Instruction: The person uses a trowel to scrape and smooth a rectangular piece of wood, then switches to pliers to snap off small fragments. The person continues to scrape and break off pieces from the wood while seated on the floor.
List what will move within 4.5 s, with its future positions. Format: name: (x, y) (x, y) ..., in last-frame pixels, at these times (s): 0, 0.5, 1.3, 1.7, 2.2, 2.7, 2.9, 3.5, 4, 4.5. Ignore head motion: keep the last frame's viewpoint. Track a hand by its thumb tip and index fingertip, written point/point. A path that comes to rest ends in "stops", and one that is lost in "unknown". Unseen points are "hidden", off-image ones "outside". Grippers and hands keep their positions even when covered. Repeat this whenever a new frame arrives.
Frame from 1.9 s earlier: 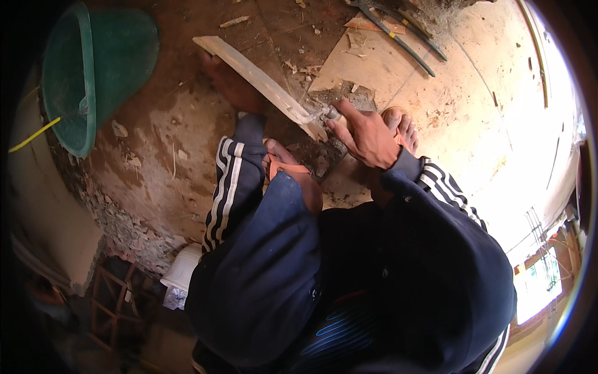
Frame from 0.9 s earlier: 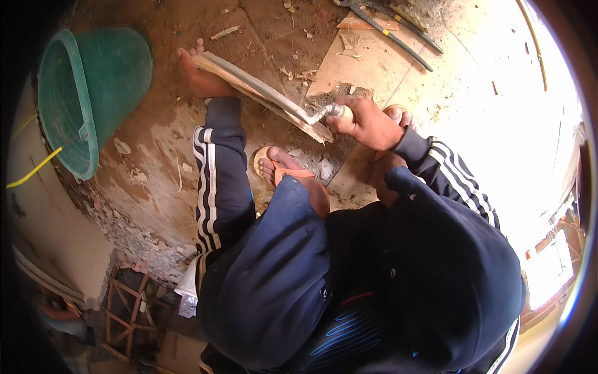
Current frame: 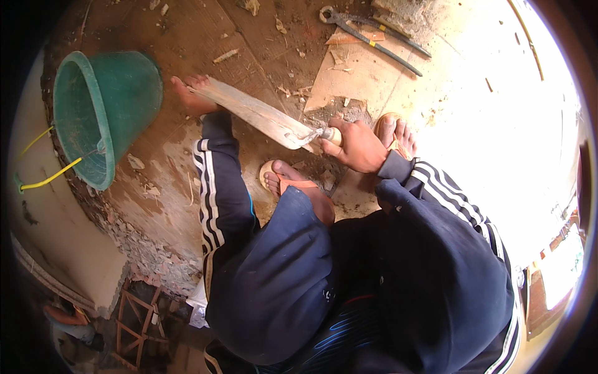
rectangular plywood piece: (248, 112) (238, 128) (239, 121) (267, 112) (244, 114) (252, 103) (256, 97) (268, 65) (268, 63) (252, 73)
wooden-handled trowel: (285, 129) (364, 78) (356, 65) stops
left hand: (169, 81)/(190, 88) (134, 120)/(156, 130) (193, 36)/(201, 52) (252, 30)/(247, 28) (394, 112)/(399, 105) (280, 109)/(234, 106) (302, 121)/(240, 119) (260, 100)/(245, 88) (275, 80)/(242, 81) (257, 81)/(241, 81)
right hand: (324, 142)/(333, 133) (402, 119)/(413, 113) (445, 95)/(423, 48) (455, 116)/(411, 36) (412, 115)/(378, 61) (392, 114)/(380, 78) (397, 112)/(389, 87) (398, 105)/(398, 85) (394, 106)/(394, 89) (394, 103)/(397, 91)

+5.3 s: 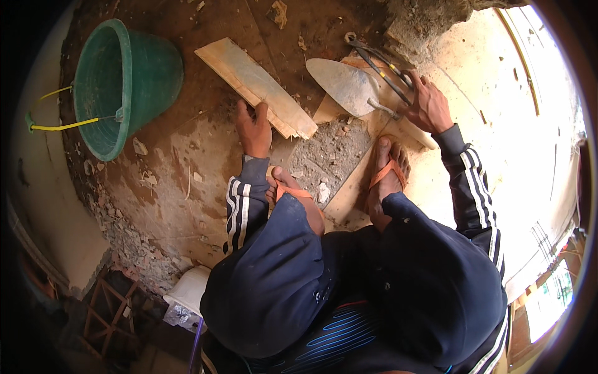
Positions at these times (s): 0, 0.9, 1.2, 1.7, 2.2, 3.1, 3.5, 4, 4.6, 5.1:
rectangular plywood piece: (256, 88) (216, 71) (220, 68) (242, 66) (247, 79) (260, 81) (204, 76) (157, 79) (287, 66) (191, 78)
long black pliers with yellow bands: (385, 71) (342, 161) (345, 153) (357, 160) (362, 164) (356, 160) (351, 155) (345, 130) (340, 138) (335, 146)
left hand: (264, 101)/(253, 97) (217, 83)/(205, 69) (221, 81)/(207, 68) (248, 79)/(232, 59) (220, 68)/(235, 72) (232, 61)/(253, 59) (188, 62)/(195, 54) (144, 67)/(150, 51) (144, 80)/(133, 98) (157, 66)/(171, 55)
right hand: (405, 99)/(409, 75) (385, 190)/(357, 172) (386, 192)/(358, 174) (387, 195)/(370, 180) (385, 195)/(367, 155) (383, 170)/(364, 132) (375, 163)/(357, 127) (366, 147)/(362, 125) (338, 141)/(340, 134) (351, 157)/(342, 135)

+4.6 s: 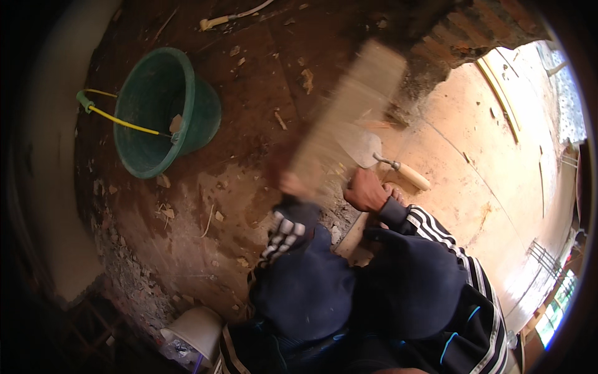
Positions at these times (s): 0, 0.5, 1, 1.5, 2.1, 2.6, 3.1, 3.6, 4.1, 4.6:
rectangular plywood piece: (346, 122) (255, 122) (237, 102) (297, 128) (262, 123) (298, 134) (298, 134) (298, 134) (291, 132) (293, 150)
long black pliers with yellow bands: (357, 181) (353, 186) (360, 190) (377, 168) (377, 183) (372, 179) (363, 176) (377, 190) hidden hidden
left hand: (227, 110)/(200, 123) (218, 104)/(224, 99) (220, 90)/(217, 79) (272, 109)/(279, 109) (246, 113)/(233, 106) (298, 134)/(281, 119) (324, 144)/(326, 137) (297, 163)/(274, 156) (309, 166)/(289, 157) (283, 175)/(283, 160)
right hand: (350, 189)/(350, 183) (362, 198)/(355, 181) (373, 208)/(362, 184) (394, 192)/(382, 152) (399, 213)/(372, 194) (382, 206)/(365, 184) (381, 202)/(363, 187) (396, 204)/(388, 193) (333, 177)/(318, 164) (321, 210)/(309, 185)

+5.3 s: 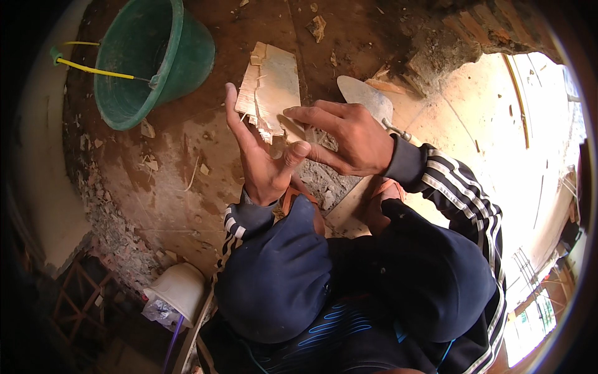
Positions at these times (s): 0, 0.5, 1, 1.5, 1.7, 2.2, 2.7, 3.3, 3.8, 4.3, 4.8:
rectangular plywood piece: (271, 92) (251, 61) (241, 37) (224, 54) (222, 57) (244, 61) (261, 83) (302, 98) (295, 78) (284, 77) (268, 62)
long black pliers with yellow bands: hidden hidden (378, 156) (378, 156) (378, 156) (378, 156) (378, 156) (374, 151) (380, 168) (370, 166) (373, 153)
thin pale wood veneer fragment: hidden hidden hidden hidden hidden (305, 58) (365, 50) stops
left hand: (303, 143)/(228, 87) (264, 110)/(215, 75) (307, 125)/(216, 79) (278, 115)/(207, 74) (275, 112)/(207, 67) (269, 121)/(224, 72) (256, 125)/(218, 85) (279, 109)/(282, 100) (279, 100)/(281, 85) (271, 87)/(270, 77) (284, 77)/(257, 65)
right hand: (300, 150)/(292, 115) (286, 130)/(275, 102) (301, 120)/(286, 96) (282, 112)/(264, 88) (286, 114)/(265, 89) (317, 51)/(312, 34) (365, 135)/(364, 112) (385, 164)/(381, 146) (385, 172)/(374, 164) (382, 191)/(363, 162) (391, 176)/(370, 162)

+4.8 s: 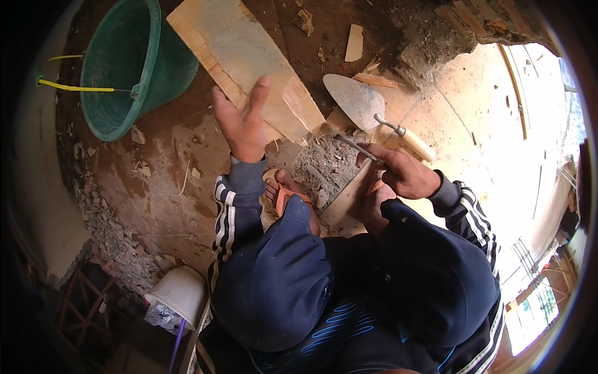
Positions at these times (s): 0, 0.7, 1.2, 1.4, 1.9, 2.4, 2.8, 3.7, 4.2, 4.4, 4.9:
rectangular plywood piece: (245, 65) (280, 71) (271, 75) (284, 77) (223, 70) (232, 81) (243, 78) (250, 78) (245, 75) (257, 69) (248, 78)
long black pliers with yellow bands: (364, 151) (363, 158) (361, 157) (362, 164) (361, 148) (368, 160) (357, 162) (370, 173) (366, 163) (365, 168) (363, 161)
left hand: (267, 77)/(240, 66) (295, 90)/(272, 70) (281, 85)/(264, 71) (265, 81)/(267, 76) (219, 99)/(223, 87) (236, 96)/(218, 82) (249, 99)/(236, 79) (252, 91)/(241, 73) (257, 90)/(231, 71) (274, 93)/(243, 69) (261, 95)/(233, 77)
right hand: (385, 174)/(363, 160) (389, 176)/(366, 158) (385, 173)/(371, 152) (374, 176)/(363, 162) (369, 159)/(370, 152) (381, 182)/(360, 142) (379, 183)/(345, 142) (378, 193)/(361, 161) (389, 192)/(358, 171) (393, 193)/(362, 175) (389, 185)/(365, 170)

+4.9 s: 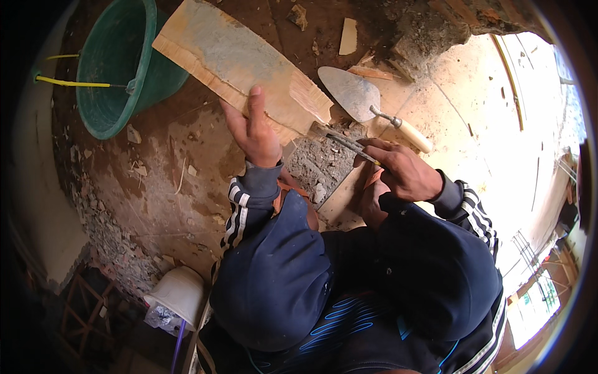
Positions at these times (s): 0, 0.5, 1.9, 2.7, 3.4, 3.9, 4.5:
rectangular plywood piece: (243, 71) (240, 78) (199, 78) (219, 81) (244, 90) (240, 84) (249, 87)
long black pliers with yellow bands: (361, 151) (365, 160) (349, 142) (363, 136) (364, 146) (364, 161) (370, 141)
left hand: (256, 87)/(228, 71) (227, 82)/(220, 69) (182, 91)/(158, 81) (179, 80)/(172, 69) (208, 82)/(206, 71) (202, 87)/(202, 80) (222, 87)/(221, 82)
right hand: (387, 175)/(363, 161) (381, 175)/(362, 137) (371, 158)/(363, 140) (373, 169)/(361, 148) (393, 169)/(366, 146) (385, 198)/(363, 176) (389, 181)/(375, 169)

